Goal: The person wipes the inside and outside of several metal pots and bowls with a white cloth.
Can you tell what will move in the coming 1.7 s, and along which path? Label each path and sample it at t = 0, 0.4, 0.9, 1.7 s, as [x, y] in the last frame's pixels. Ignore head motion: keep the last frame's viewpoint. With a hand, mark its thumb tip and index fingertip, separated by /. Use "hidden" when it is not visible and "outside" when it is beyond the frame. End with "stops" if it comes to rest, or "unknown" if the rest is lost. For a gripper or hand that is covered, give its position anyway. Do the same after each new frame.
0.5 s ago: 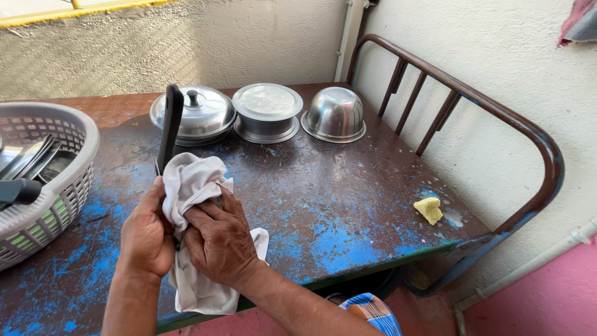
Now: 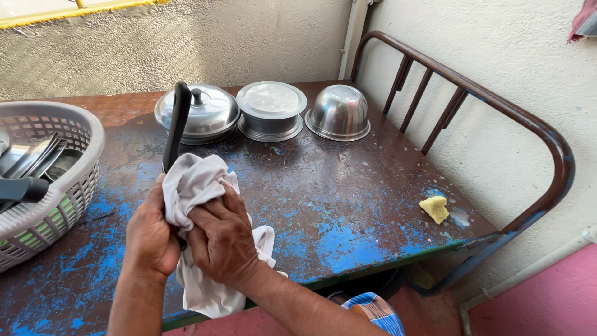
white cloth: [200, 207] [207, 191] [206, 204] [207, 219]
metal pan with black handle: [171, 152] [169, 140] [169, 148] [159, 148]
left hand: [158, 179]/[182, 173] [165, 182]/[189, 192] [162, 180]/[183, 176] [161, 182]/[186, 177]
right hand: [193, 221]/[187, 204] [198, 192]/[193, 179] [197, 233]/[199, 215] [176, 161]/[184, 163]

